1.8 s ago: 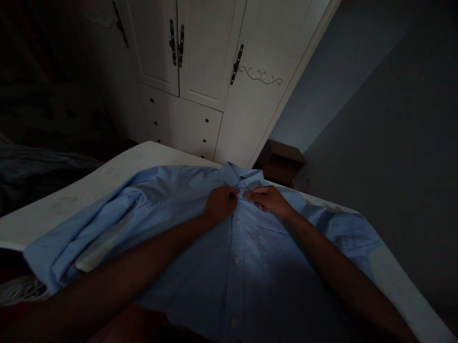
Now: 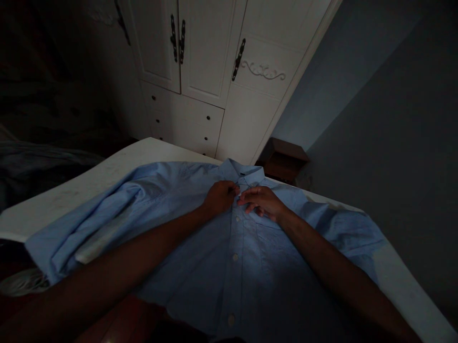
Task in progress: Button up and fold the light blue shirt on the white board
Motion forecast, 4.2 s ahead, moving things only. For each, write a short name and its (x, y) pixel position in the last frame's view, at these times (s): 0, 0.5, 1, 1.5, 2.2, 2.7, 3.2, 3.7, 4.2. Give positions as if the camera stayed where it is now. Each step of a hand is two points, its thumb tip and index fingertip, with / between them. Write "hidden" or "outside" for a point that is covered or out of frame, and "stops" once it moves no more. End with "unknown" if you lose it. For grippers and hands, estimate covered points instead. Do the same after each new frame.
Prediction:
light blue shirt: (236, 239) (237, 239) (237, 239) (237, 240) (236, 239) (238, 240) (238, 239) (234, 238) (229, 232)
left hand: (236, 190)/(239, 195) (235, 190)/(240, 195) (237, 190)/(240, 193) (234, 190)/(236, 193) (236, 194)/(241, 195) (234, 191)/(234, 186) (232, 180)/(244, 179) (237, 173)/(238, 172) (239, 173)/(240, 168)
right hand: (240, 198)/(242, 198) (240, 196)/(240, 196) (242, 196)/(241, 197) (244, 197)/(242, 198) (240, 194)/(238, 185) (243, 192)/(246, 174) (254, 192)/(245, 179) (250, 188)/(247, 186) (258, 178)/(252, 175)

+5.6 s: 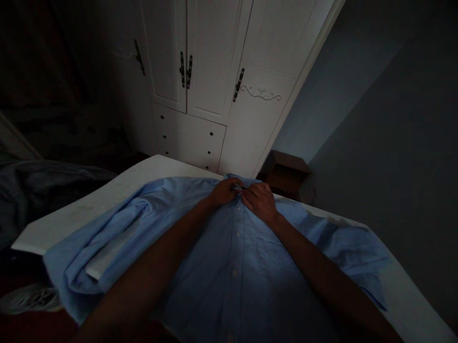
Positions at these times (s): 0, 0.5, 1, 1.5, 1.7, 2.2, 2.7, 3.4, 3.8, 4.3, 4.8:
left hand: (237, 192)/(244, 188) (239, 196)/(244, 192) (240, 194)/(245, 192) (237, 196)/(245, 195) (240, 197)/(245, 194) (242, 200)/(242, 181) (240, 198)/(244, 191) stops

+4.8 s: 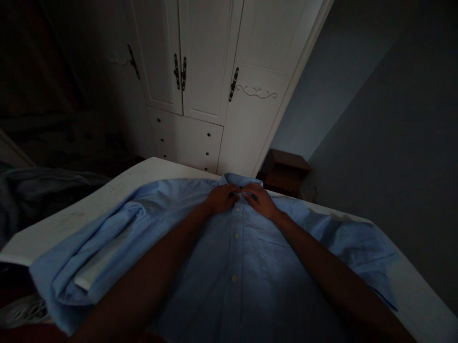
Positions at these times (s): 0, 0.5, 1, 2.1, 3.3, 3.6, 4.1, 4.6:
left hand: (238, 197)/(241, 194) (239, 191)/(238, 191) (238, 191)/(237, 192) (237, 191)/(234, 188) (236, 194)/(235, 191) (236, 188)/(236, 191) (223, 180)/(230, 178) (226, 180)/(226, 176)
right hand: (242, 195)/(239, 194) (240, 195)/(238, 193) (242, 194)/(239, 195) (240, 197)/(237, 197) (237, 197)/(236, 192) (241, 191)/(241, 192) (247, 186)/(245, 185) (251, 184)/(250, 185)

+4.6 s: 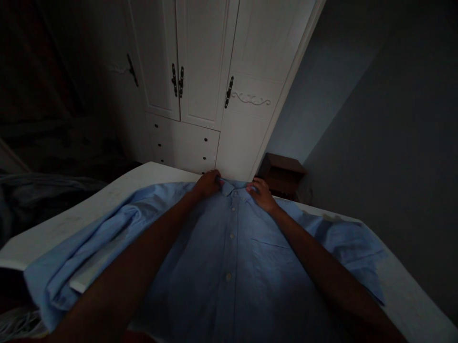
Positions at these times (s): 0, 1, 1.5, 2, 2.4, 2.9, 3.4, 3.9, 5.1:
light blue shirt: (230, 252) (231, 247) (231, 252) (230, 252) (231, 261) (231, 261) (231, 261) (231, 260) (231, 255)
left hand: (222, 183)/(221, 180) (221, 178)/(220, 174) (204, 187)/(197, 187) (194, 175)/(183, 184) (233, 197)/(236, 194) (232, 196)/(238, 192) (229, 191)/(236, 190) (209, 172)/(217, 170) (199, 182)/(195, 182)
right hand: (246, 187)/(246, 188) (251, 183)/(253, 183) (267, 199)/(269, 200) (272, 199)/(272, 198) (221, 242)/(218, 221) (224, 270)/(222, 235) (233, 230)/(228, 212) (243, 206)/(237, 197) (260, 192)/(264, 194)

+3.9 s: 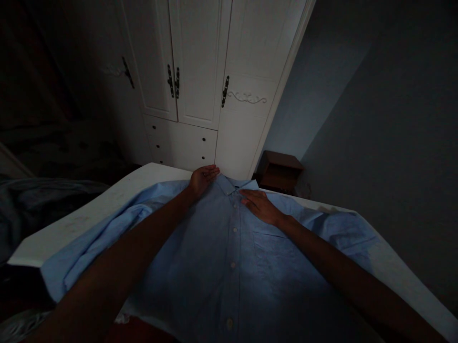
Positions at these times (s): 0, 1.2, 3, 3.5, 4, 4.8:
light blue shirt: (233, 251) (233, 247) (226, 256) (223, 258) (217, 254) (216, 253)
left hand: (209, 170)/(216, 168) (199, 180)/(195, 180) (130, 168)/(117, 174) (199, 189)/(202, 179) (253, 210)/(238, 193) (247, 208)/(237, 191)
right hand: (243, 201)/(236, 193) (259, 187)/(263, 190) (363, 229)/(365, 230) (402, 238)/(385, 247) (411, 301)/(359, 258) outside

